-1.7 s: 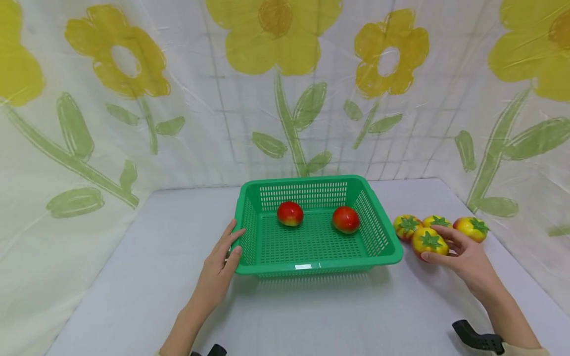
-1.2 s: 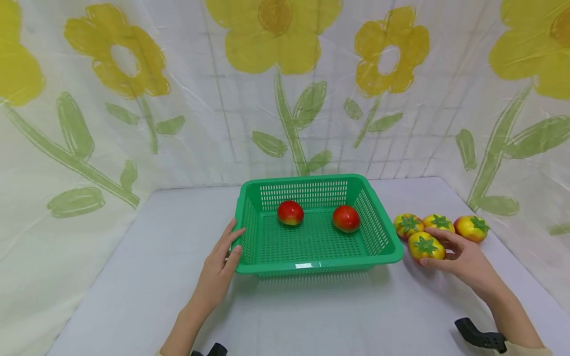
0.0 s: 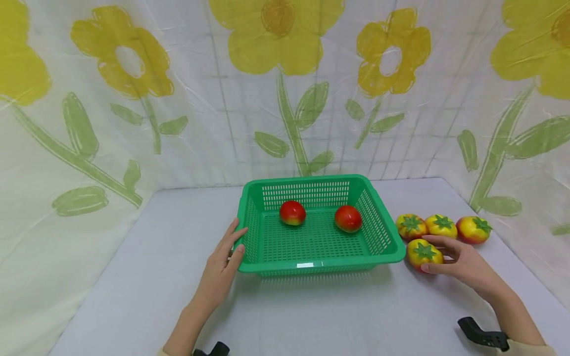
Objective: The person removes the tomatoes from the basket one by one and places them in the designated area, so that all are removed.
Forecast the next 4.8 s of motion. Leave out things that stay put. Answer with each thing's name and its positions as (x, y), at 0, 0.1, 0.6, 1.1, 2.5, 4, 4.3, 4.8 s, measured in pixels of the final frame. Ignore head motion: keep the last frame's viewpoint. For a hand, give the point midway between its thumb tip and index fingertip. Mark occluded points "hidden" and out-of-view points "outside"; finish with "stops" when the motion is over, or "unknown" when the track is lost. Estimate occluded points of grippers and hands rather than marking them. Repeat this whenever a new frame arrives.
right hand: (419, 251) (420, 250) (421, 250) (424, 246) (432, 235) (340, 212) (323, 207) (302, 201)

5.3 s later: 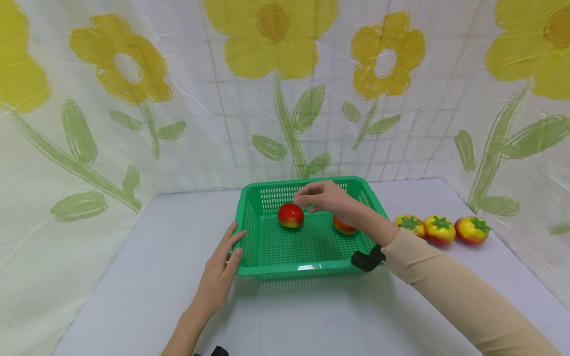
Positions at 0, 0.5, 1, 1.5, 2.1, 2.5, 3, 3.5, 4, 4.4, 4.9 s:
red and yellow tomato: (290, 216) (290, 216) (290, 216) (290, 216) (286, 216) (285, 218) (283, 219) (282, 219) (281, 219) stops
right hand: (291, 200) (290, 196) (292, 199) (289, 206) (284, 209) (284, 211) (281, 214) (279, 217) (277, 217) stops

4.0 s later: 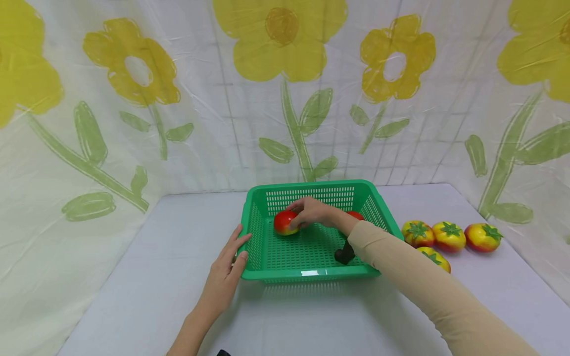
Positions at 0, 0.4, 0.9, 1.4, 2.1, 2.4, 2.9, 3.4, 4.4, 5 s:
red and yellow tomato: (287, 222) (286, 220) (283, 221) (282, 211) (289, 205) (293, 210) (299, 215) (307, 212) (321, 222) (320, 222)
right hand: (283, 220) (283, 217) (279, 218) (277, 207) (283, 200) (287, 205) (292, 210) (297, 208) (309, 220) (309, 220)

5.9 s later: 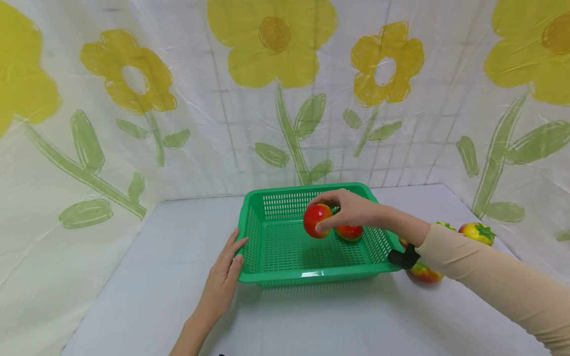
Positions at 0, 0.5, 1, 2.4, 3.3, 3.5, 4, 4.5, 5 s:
red and yellow tomato: (318, 221) (326, 219) (337, 220) (371, 209) (403, 214) (411, 217) (428, 223) (454, 234) (464, 244)
right hand: (307, 218) (316, 217) (325, 219) (360, 208) (393, 211) (401, 213) (418, 218) (444, 229) (453, 238)

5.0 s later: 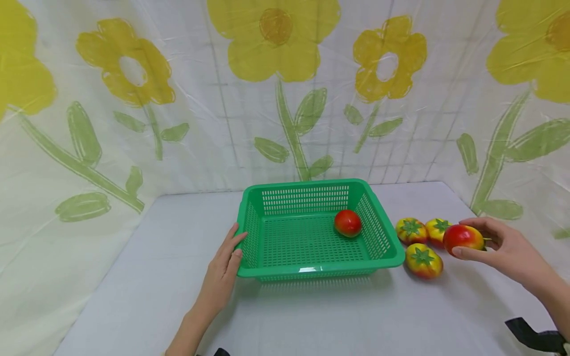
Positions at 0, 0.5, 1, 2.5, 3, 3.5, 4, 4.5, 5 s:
red and yellow tomato: (463, 241) (465, 244) (468, 252) (462, 261) stops
right hand: (453, 236) (455, 238) (459, 247) (461, 257) (459, 254) (465, 248) (468, 245) (429, 225) (342, 215)

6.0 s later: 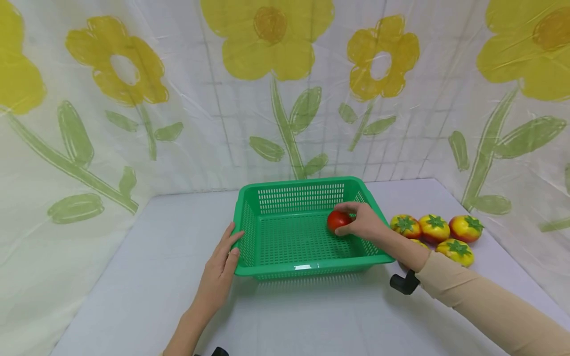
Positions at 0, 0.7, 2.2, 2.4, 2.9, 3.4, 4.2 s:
red and yellow tomato: (339, 222) (341, 231) (336, 249) (335, 248) (334, 248) (332, 248) (331, 240)
right hand: (332, 220) (333, 225) (324, 245) (323, 246) (322, 246) (321, 246) (323, 235)

